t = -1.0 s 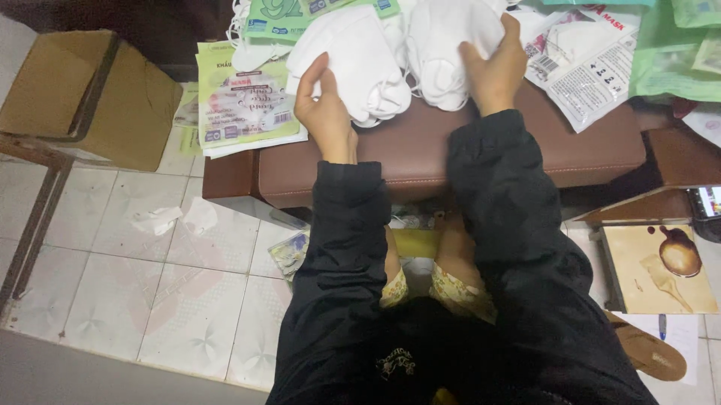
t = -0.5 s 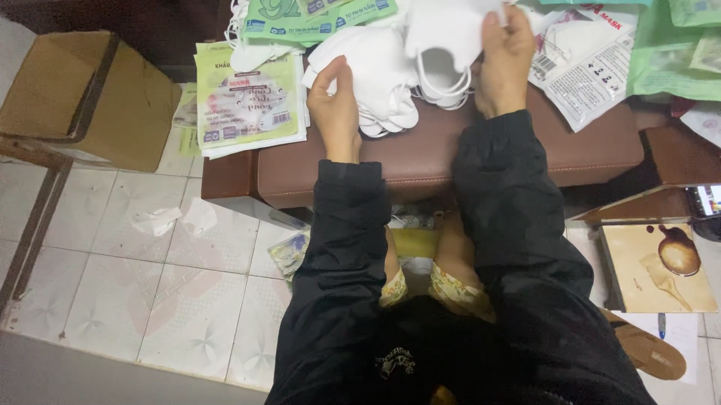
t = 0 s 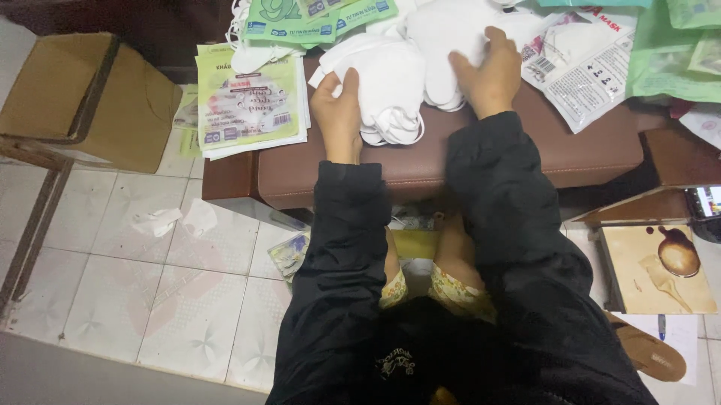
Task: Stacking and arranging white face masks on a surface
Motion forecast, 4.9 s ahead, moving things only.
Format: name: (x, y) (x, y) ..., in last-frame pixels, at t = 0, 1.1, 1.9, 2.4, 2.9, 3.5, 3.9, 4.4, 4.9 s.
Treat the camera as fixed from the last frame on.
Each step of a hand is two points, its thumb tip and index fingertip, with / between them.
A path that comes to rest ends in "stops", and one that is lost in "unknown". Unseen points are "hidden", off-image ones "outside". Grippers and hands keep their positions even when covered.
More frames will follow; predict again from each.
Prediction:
white face mask: (448, 43) (427, 45) (389, 83) hidden hidden hidden hidden hidden hidden
white face mask: hidden hidden (449, 31) (386, 66) (380, 65) hidden hidden hidden hidden
white face mask: hidden hidden hidden (452, 33) (450, 40) (380, 67) (381, 78) (381, 78) hidden
white face mask: hidden hidden hidden hidden hidden (451, 34) (445, 40) (429, 44) (363, 73)
left hand: (352, 70)/(354, 72) (344, 65)/(340, 97) (360, 74)/(361, 68) (347, 57)/(334, 100) (356, 68)/(355, 76) (325, 60)/(320, 52) (349, 80)/(354, 57) (341, 55)/(348, 57) (344, 78)/(291, 56)
right hand: (454, 53)/(489, 28) (459, 27)/(472, 40) (483, 26)/(491, 24) (406, 75)/(415, 88) (465, 66)/(492, 40) (406, 79)/(408, 85) (447, 69)/(468, 39) (455, 38)/(450, 34) (435, 72)/(469, 47)

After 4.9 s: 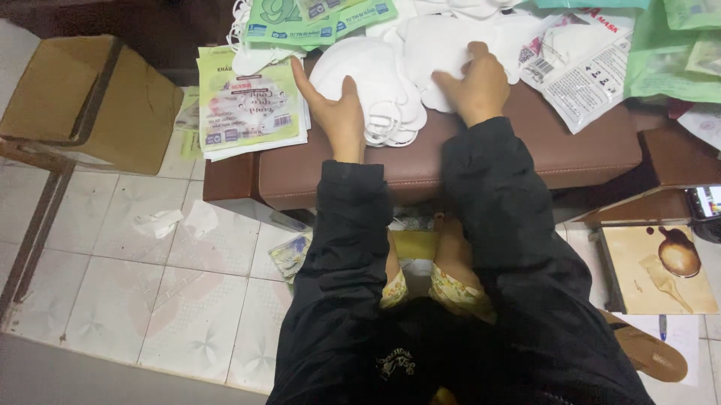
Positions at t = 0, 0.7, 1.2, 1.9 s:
white face mask: (439, 51) (384, 75) (382, 76) hidden
left hand: (345, 79)/(291, 58) (346, 58)/(359, 62) (353, 81)/(348, 61) (351, 80)/(330, 57)
right hand: (435, 73)/(469, 48) (410, 83)/(408, 71) (449, 57)/(448, 60) (434, 53)/(437, 43)

